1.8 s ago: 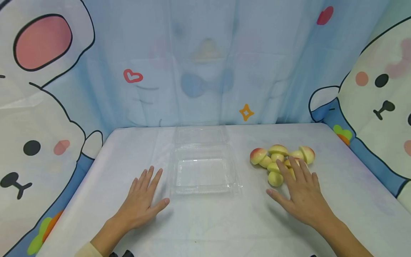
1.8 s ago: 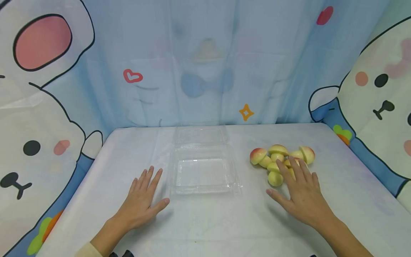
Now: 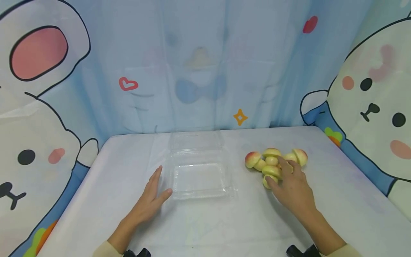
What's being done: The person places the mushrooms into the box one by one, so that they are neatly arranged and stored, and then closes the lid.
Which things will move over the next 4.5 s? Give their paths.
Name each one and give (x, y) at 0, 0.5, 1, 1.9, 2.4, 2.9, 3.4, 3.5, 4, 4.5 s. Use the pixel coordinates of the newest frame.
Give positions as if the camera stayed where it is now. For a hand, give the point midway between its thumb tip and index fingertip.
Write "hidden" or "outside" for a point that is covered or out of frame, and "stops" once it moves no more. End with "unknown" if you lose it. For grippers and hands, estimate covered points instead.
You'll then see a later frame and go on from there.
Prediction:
yellow toy mushroom with reddish cap: (271, 176) (271, 176) (269, 176) (270, 176) (272, 174) (267, 165) (264, 162) (263, 161) (252, 156) (236, 153)
right hand: (282, 167) (280, 168) (278, 171) (279, 172) (281, 169) (277, 160) (273, 157) (272, 157) (260, 153) (245, 150)

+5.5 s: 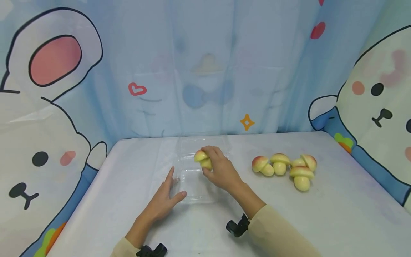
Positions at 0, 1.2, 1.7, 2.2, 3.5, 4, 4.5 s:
yellow toy mushroom with reddish cap: (204, 159) (186, 170) (186, 170) stops
right hand: (214, 158) (196, 169) (198, 170) (197, 169) (214, 155) (226, 155) (238, 152)

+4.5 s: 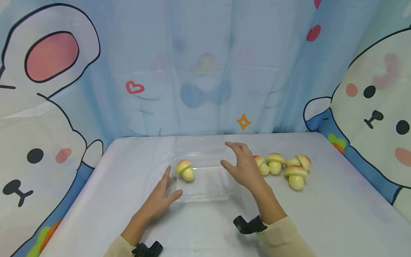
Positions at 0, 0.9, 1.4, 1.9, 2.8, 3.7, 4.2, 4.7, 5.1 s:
yellow toy mushroom with reddish cap: (260, 165) (260, 165) (260, 165) (256, 164) (255, 165) (254, 165) (254, 163) (254, 160) (252, 159)
right hand: (235, 151) (257, 155) (262, 159) (264, 162) (266, 162) (266, 161) (266, 160) (265, 158) (263, 156)

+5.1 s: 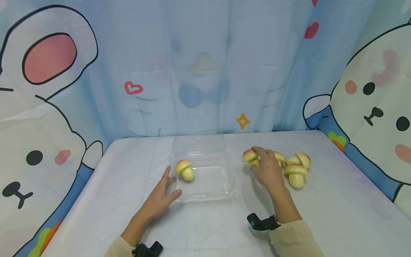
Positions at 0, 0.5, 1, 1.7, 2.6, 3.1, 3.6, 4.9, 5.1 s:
yellow toy mushroom with reddish cap: (251, 158) (248, 157) (244, 156) (240, 157) (237, 156) (236, 156) (233, 157) (223, 158) (220, 158)
right hand: (263, 155) (260, 154) (256, 154) (252, 154) (250, 154) (248, 154) (245, 154) (234, 156) (232, 156)

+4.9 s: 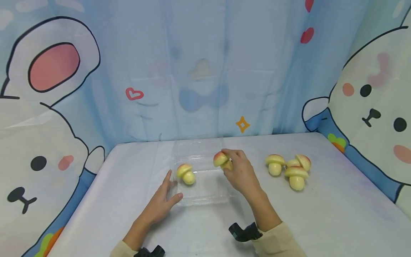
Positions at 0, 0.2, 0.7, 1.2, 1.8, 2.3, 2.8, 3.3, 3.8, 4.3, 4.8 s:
yellow toy mushroom with reddish cap: (223, 161) (220, 161) (215, 160) (209, 163) (203, 168) (201, 171) stops
right hand: (235, 158) (232, 158) (227, 158) (221, 161) (216, 165) (214, 168) (215, 167) (219, 161) (233, 153) (242, 149) (249, 148)

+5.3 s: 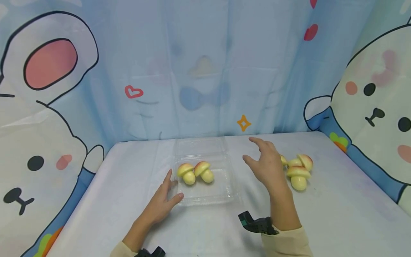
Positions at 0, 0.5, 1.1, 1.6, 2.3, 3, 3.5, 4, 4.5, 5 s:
yellow toy mushroom with wide reddish cap: (299, 178) (299, 178) (299, 178) (299, 178) (299, 178) (296, 176) (297, 177) (299, 174) (300, 166) (296, 161)
right hand: (258, 147) (266, 147) (274, 147) (292, 149) (305, 161) (311, 169) (312, 170) (314, 168) (316, 161) (312, 157)

